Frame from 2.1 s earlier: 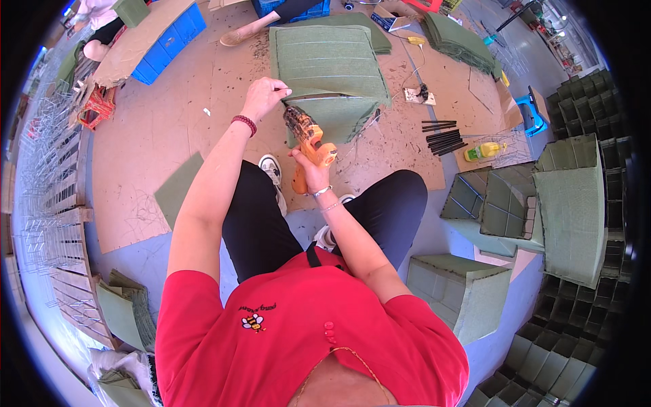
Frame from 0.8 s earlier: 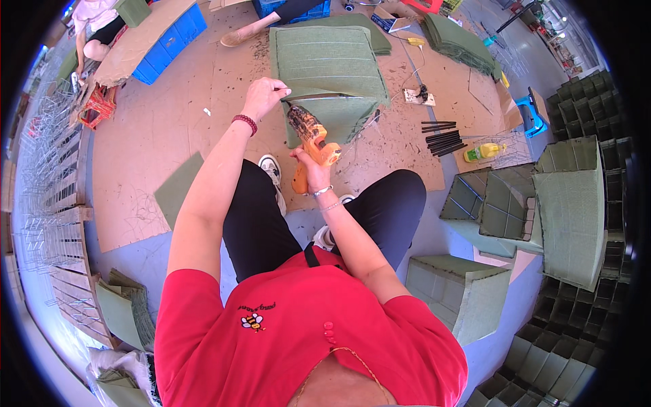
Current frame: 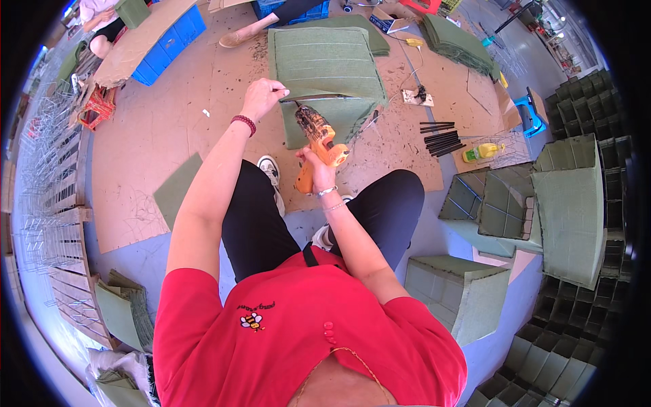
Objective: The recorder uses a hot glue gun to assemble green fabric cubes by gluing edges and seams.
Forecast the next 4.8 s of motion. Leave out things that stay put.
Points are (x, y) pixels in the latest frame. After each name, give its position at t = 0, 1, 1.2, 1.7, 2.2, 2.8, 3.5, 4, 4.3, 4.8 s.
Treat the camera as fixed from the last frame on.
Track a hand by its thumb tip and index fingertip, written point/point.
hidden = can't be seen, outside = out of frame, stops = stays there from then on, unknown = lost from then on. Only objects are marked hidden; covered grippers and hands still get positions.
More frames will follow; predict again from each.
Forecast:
orange hot glue gun: (321, 139) (332, 140) (334, 140) (339, 140) (343, 141) (343, 140) (348, 140) (352, 140) (354, 141) (358, 140)
right hand: (306, 149)/(306, 149) (316, 149)/(316, 147) (319, 148)/(319, 148) (323, 147)/(322, 148) (326, 148)/(327, 147) (326, 147)/(327, 146) (332, 146)/(332, 146) (336, 146)/(336, 146) (338, 145)/(338, 145) (343, 145)/(342, 145)

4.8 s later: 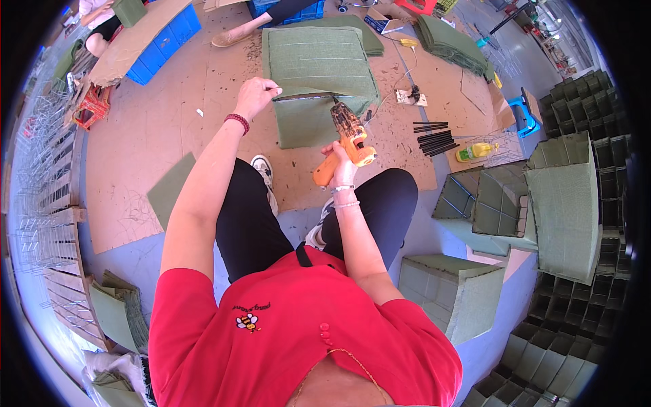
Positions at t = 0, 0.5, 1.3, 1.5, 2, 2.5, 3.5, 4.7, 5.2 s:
orange hot glue gun: (351, 138) (357, 138) (355, 138) (355, 138) (361, 136) (371, 138) (382, 137) (398, 130) (397, 131)
left hand: (279, 91)/(275, 89) (279, 91)/(277, 89) (280, 89)/(277, 88) (280, 89)/(277, 88) (279, 89)/(279, 89) (281, 88)/(279, 89) (304, 83)/(306, 83) (309, 78)/(311, 78) (309, 78)/(311, 77)
right hand: (336, 143)/(336, 143) (342, 141)/(342, 139) (340, 143)/(339, 143) (339, 142)/(338, 144) (347, 140)/(347, 139) (356, 138)/(356, 138) (368, 135)/(366, 138) (389, 126)/(385, 133) (387, 128)/(383, 135)

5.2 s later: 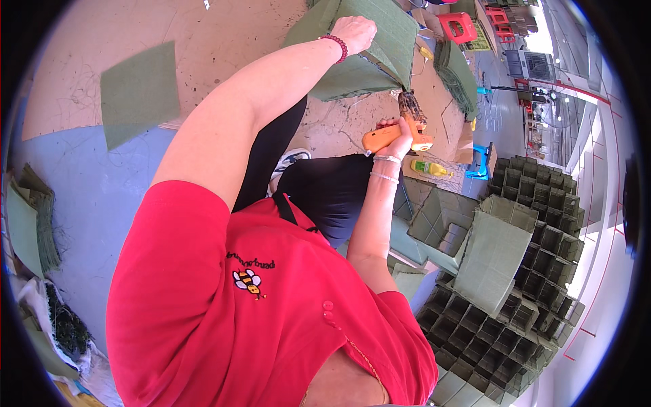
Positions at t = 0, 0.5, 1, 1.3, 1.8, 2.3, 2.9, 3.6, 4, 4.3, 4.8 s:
orange hot glue gun: (409, 126) (407, 124) (409, 125) (404, 122) (412, 126) (411, 127) (394, 116) (388, 110) (381, 106) stops
left hand: (366, 37)/(367, 37) (366, 37)/(367, 37) (364, 37)/(366, 38) (365, 38)/(367, 39) (362, 37)/(364, 38) (363, 37)/(365, 38) (366, 42)/(364, 40) (362, 41)/(361, 38) (359, 39)/(359, 37) (351, 35)/(353, 31) (349, 33)/(350, 30)
right hand: (402, 119)/(395, 122) (397, 116)/(392, 120) (396, 117)/(391, 120) (391, 115)/(386, 118) (400, 119)/(394, 122) (398, 119)/(393, 122) (374, 111)/(370, 112) (362, 105)/(358, 108) (353, 103)/(349, 105) (349, 99)/(344, 102) (349, 98)/(345, 101)

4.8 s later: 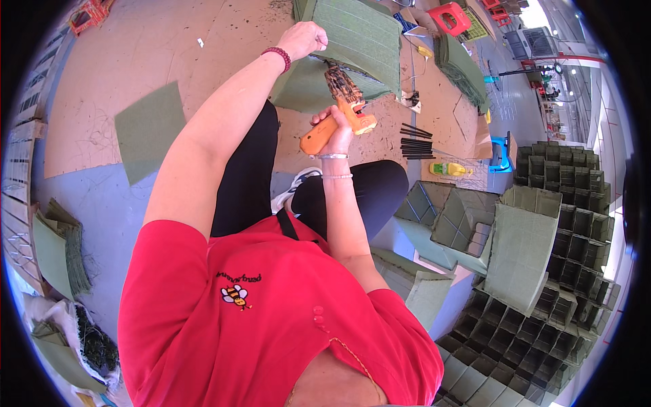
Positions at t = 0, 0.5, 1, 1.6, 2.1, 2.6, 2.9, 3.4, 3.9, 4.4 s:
orange hot glue gun: (345, 104) (342, 104) (337, 101) (486, 159) (373, 172) (350, 181) (372, 175) (372, 175) hidden hidden
green fabric cube: (342, 52) (345, 53) (343, 51) (354, 52) (363, 48) (363, 47) (358, 50) stops
left hand: (322, 45)/(322, 42) (322, 46)/(322, 42) (319, 46)/(321, 43) (299, 54)/(301, 52) (295, 60)/(297, 58) (305, 63)/(307, 62) (293, 64)/(299, 63) (290, 70)/(300, 63) stops
right hand: (333, 108)/(330, 112) (326, 107)/(324, 109) (323, 106)/(321, 108) (448, 152)/(440, 138) (361, 169)/(358, 165) (353, 188)/(350, 195) (397, 134)/(378, 133) (397, 97)/(387, 100) (384, 102)/(382, 104) (383, 97)/(382, 97)

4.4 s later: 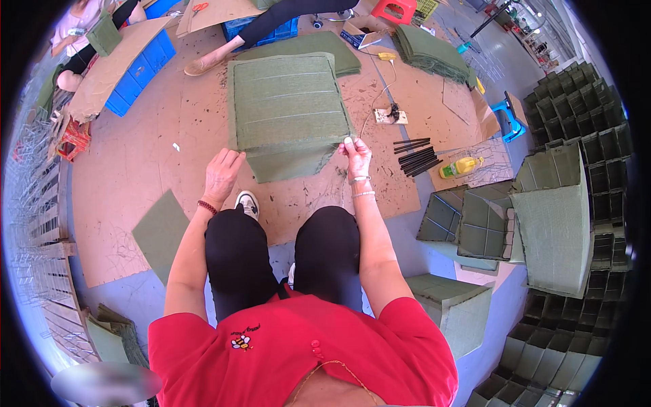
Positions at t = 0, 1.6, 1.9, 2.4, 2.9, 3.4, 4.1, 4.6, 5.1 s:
left hand: (239, 165)/(243, 154) (239, 161)/(243, 154) (240, 161)/(244, 153) (239, 162)/(244, 154) (240, 161)/(244, 153) (241, 160)/(245, 152) (239, 161)/(244, 153) (260, 167)/(257, 168) (278, 148)/(283, 152)
right hand: (346, 139)/(344, 140) (328, 140)/(328, 143) (323, 139)/(322, 143) (316, 140)/(314, 143) (313, 147)/(308, 149) (310, 139)/(311, 143) (311, 140)/(311, 145) (305, 140)/(306, 143) (299, 143)/(300, 147)

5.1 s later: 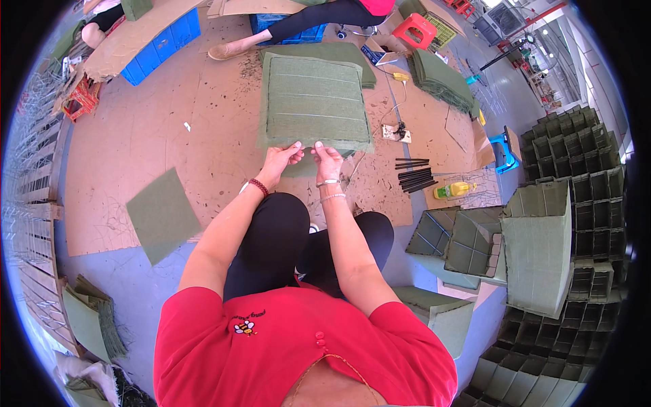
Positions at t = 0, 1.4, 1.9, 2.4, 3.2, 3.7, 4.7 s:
green fabric cube: (315, 110) (313, 108) (314, 109) (320, 116) (308, 107) (295, 102) (320, 109)
left hand: (299, 144)/(302, 149) (285, 142)/(286, 149) (277, 140)/(278, 145) (275, 139)/(272, 149) (293, 153)/(289, 159) (300, 172)/(294, 181) (297, 155)/(301, 150)
right hand: (317, 143)/(317, 147) (294, 142)/(294, 145) (287, 141)/(288, 146) (346, 155)/(341, 157) (371, 132)/(366, 130) (357, 164)/(356, 163) (346, 239)/(351, 244)

